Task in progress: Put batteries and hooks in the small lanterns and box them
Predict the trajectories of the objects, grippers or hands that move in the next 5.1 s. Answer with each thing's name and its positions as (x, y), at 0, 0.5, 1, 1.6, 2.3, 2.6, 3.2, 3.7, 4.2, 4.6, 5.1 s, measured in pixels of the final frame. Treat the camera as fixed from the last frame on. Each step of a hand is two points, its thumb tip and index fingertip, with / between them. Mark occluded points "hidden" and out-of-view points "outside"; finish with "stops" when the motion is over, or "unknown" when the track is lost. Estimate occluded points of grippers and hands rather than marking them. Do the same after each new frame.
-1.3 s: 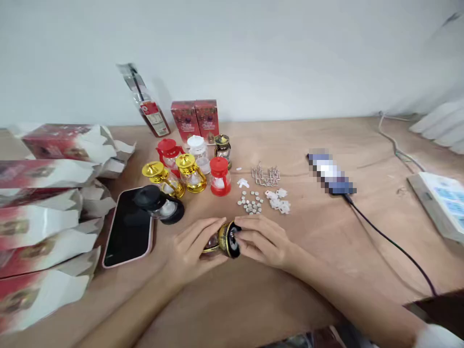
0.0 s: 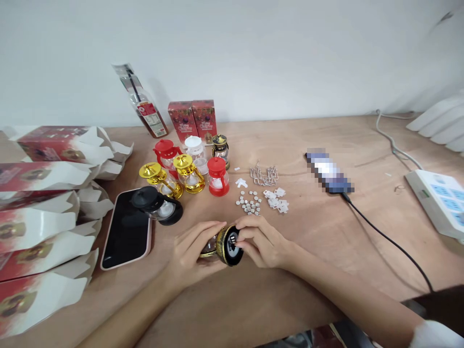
bronze mini lantern: (223, 245) (220, 242) (219, 237) (214, 229) (228, 218) (223, 213) (176, 205) (197, 197) stops
left hand: (230, 250)/(227, 228) (228, 249)/(227, 226) (224, 242)/(223, 224) (219, 233)/(213, 216) (211, 225)/(220, 219) (210, 221)/(216, 210) (207, 194)/(208, 192) (217, 203)/(204, 165) (179, 124)/(181, 106) (184, 123)/(176, 97) unknown
right hand: (240, 243)/(236, 243) (237, 242)/(234, 242) (245, 226)/(245, 229) (246, 236)/(232, 233) (244, 226)/(242, 235) (239, 223)/(238, 220) (236, 197)/(237, 190) (233, 206)/(237, 193) (239, 213)/(232, 210) (241, 215)/(232, 213) (261, 249)/(258, 194)

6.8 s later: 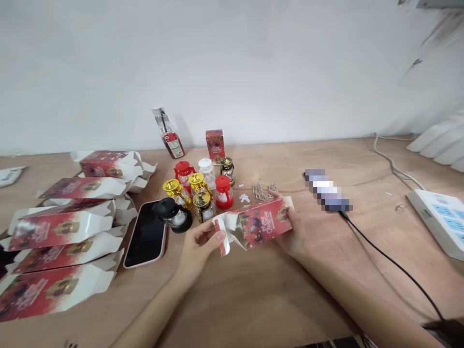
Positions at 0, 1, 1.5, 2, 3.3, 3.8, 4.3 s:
red lantern box: (261, 224) (271, 224) (260, 228) (253, 236) (277, 192) (281, 194) (274, 194)
white mini lantern: hidden (250, 231) hidden hidden (233, 207) stops
left hand: (228, 231)/(230, 226) (217, 244)/(234, 240) (232, 251)/(242, 239) (233, 246)/(225, 256) (280, 223)/(277, 207) (271, 225)/(272, 215) (262, 245)/(273, 240)
right hand: (290, 208)/(271, 193) (288, 201)/(268, 192) (289, 208)/(270, 193) (287, 211)/(269, 195) (287, 216)/(264, 202) (285, 223)/(263, 205) (302, 224)/(258, 206)

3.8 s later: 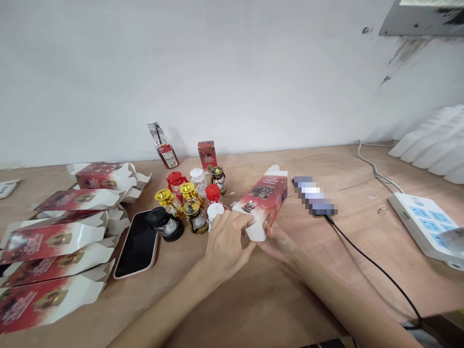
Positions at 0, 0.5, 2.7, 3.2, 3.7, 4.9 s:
red lantern box: (264, 202) (258, 202) (37, 263) stops
white mini lantern: (215, 215) (215, 215) (215, 215) (215, 239) (199, 238) (210, 252)
metal wire lantern hook: hidden hidden hidden (227, 253) (234, 258) (240, 241)
left hand: (255, 231)/(254, 221) (244, 251)/(254, 246) unknown
right hand: (267, 229)/(249, 212) (280, 229)/(243, 214) (232, 242)/(225, 229) (238, 257)/(239, 259) (235, 275)/(233, 274) (228, 268)/(233, 229)

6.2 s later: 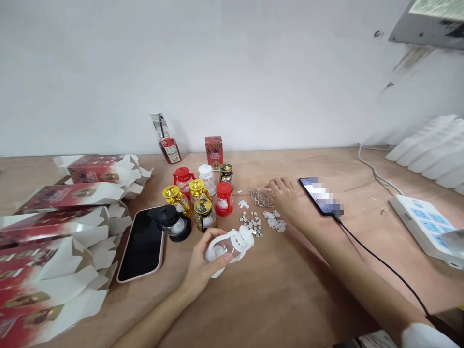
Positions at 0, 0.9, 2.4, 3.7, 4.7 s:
white mini lantern: (228, 247) (233, 261) (228, 259) (229, 262) (224, 252)
left hand: (232, 253)/(224, 239) (235, 276)/(233, 253) (229, 269)/(234, 242) (230, 272)/(235, 243) (223, 259)/(226, 236)
right hand: (262, 188)/(266, 191) (231, 281)/(225, 253) (248, 200)/(245, 201) (249, 274)/(241, 267) (267, 219)/(261, 224)

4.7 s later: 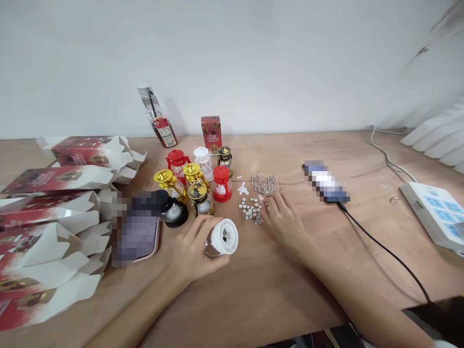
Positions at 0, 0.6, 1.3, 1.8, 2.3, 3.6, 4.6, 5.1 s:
white mini lantern: (220, 239) (225, 245) (227, 251) (228, 253) (228, 256) (227, 251) (228, 252) (228, 256)
left hand: (220, 246)/(223, 223) (225, 251)/(229, 227) (227, 254)/(233, 232) (226, 256)/(233, 234) (227, 262)/(235, 239) (226, 260)/(236, 235) (225, 259)/(236, 236) (225, 263)/(237, 238)
right hand: (266, 206)/(260, 211) (242, 240)/(239, 242) (249, 254)/(236, 248) (249, 253)/(238, 248) (253, 256)/(238, 249) (242, 252)/(239, 251) (241, 248)/(237, 246) (244, 251)/(241, 247)

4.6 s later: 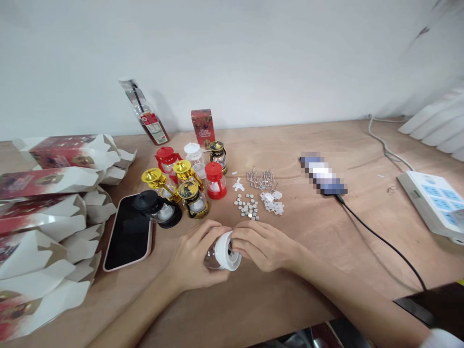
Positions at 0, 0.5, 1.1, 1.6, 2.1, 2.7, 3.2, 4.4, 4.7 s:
white mini lantern: (222, 252) (222, 256) (221, 252) (222, 253) (220, 250) (217, 248) (216, 245) (221, 237) (234, 234)
left hand: (220, 259)/(231, 235) (221, 263)/(232, 237) (220, 261)/(231, 234) (221, 264)/(232, 237) (230, 264)/(227, 249) (232, 250)/(231, 246) (231, 249)/(228, 245) (236, 242)/(231, 240) (237, 243)/(229, 230)
right hand: (235, 248)/(232, 245) (238, 250)/(235, 247) (241, 254)/(232, 248) (237, 252)/(234, 250) (235, 242)/(229, 243) (233, 235)/(227, 238) (231, 234)/(229, 237) (235, 226)/(234, 224) (239, 222)/(239, 222)

